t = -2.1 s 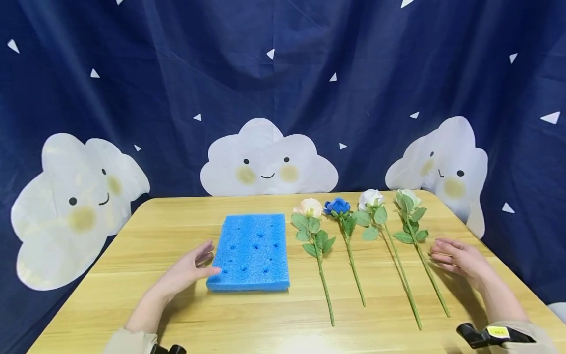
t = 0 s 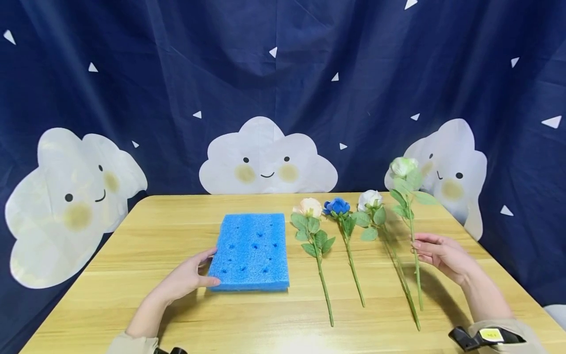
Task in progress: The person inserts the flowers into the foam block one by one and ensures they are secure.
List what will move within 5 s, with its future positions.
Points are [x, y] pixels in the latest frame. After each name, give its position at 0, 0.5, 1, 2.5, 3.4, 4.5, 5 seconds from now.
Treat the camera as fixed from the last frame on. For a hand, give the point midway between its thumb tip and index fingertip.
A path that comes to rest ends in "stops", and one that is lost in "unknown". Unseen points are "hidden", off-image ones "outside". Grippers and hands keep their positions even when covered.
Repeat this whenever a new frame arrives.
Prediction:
pale green artificial rose: [411, 217] [378, 201] [327, 190] [248, 151] [243, 156] [240, 163] [231, 165]
right hand: [416, 244] [380, 246] [324, 238] [241, 193] [236, 191] [234, 200] [231, 205]

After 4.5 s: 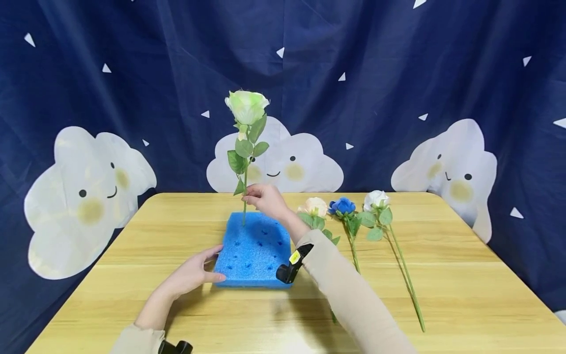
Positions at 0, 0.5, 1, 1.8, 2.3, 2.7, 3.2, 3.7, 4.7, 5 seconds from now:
right hand: [240, 198] [238, 203] [238, 205] [245, 203] [261, 203] [292, 204] [346, 208] [396, 216] [405, 247] [402, 251]

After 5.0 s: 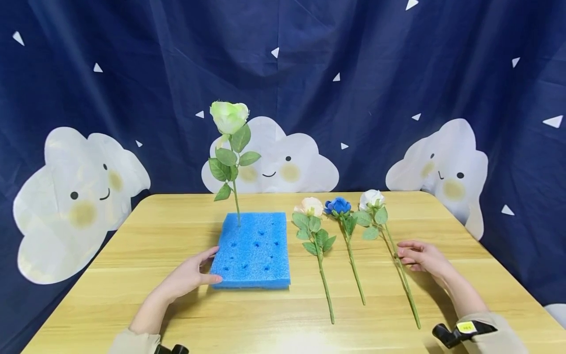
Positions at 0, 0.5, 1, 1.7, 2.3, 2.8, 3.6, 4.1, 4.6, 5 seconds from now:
white artificial rose: [391, 242] [392, 242] [389, 243] [384, 236] [379, 219] [356, 206] [327, 183] [312, 168] [299, 157] [292, 153]
right hand: [397, 250] [396, 253] [392, 255] [388, 244] [383, 230] [357, 220] [325, 206] [309, 195] [294, 186] [286, 183]

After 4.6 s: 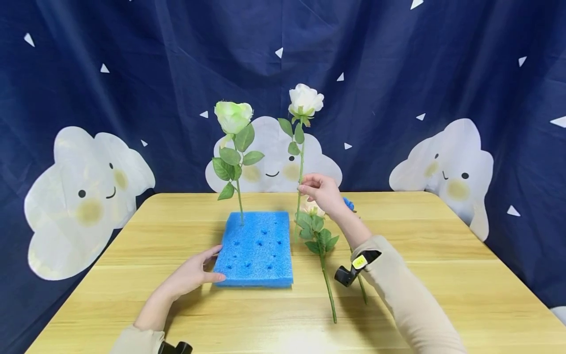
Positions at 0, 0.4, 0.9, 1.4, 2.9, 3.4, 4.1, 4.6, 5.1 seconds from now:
white artificial rose: [302, 156] [295, 152] [292, 148] [285, 150] [279, 156] [271, 163] [276, 162] stops
right hand: [298, 186] [289, 182] [284, 179] [278, 182] [273, 191] [270, 199] [274, 198] [288, 198] [314, 196]

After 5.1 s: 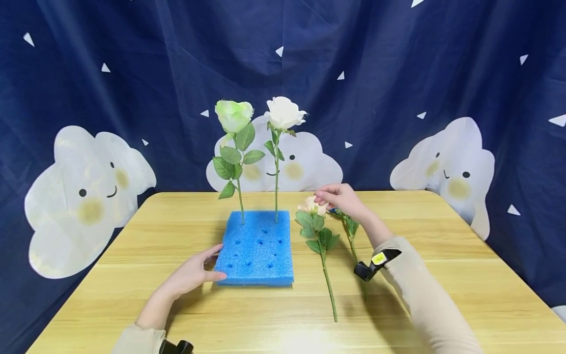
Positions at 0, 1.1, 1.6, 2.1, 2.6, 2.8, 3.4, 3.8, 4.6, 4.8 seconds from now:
blue artificial rose: [352, 241] [352, 241] [352, 241] [352, 241] [351, 241] [352, 241] [352, 243] [354, 237] [340, 221] [335, 218]
right hand: [314, 195] [366, 221] [360, 237] [355, 240] [351, 242] [352, 243] [352, 243] [355, 237] [343, 229] [337, 231]

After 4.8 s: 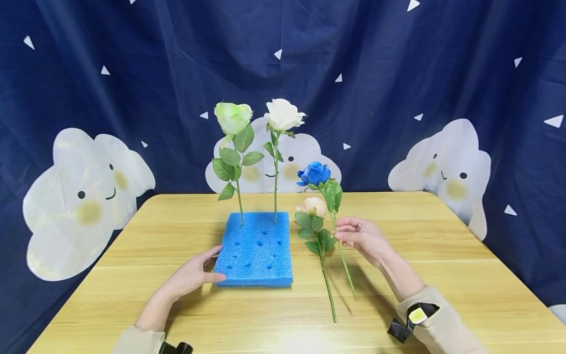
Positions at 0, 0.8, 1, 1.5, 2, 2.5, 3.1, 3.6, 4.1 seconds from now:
blue artificial rose: [333, 218] [314, 207] [305, 201] [279, 196] [255, 193] [240, 196] [238, 195] [233, 199] [233, 205]
right hand: [336, 232] [313, 228] [304, 226] [276, 220] [253, 214] [238, 217] [233, 213] [229, 218] [229, 226]

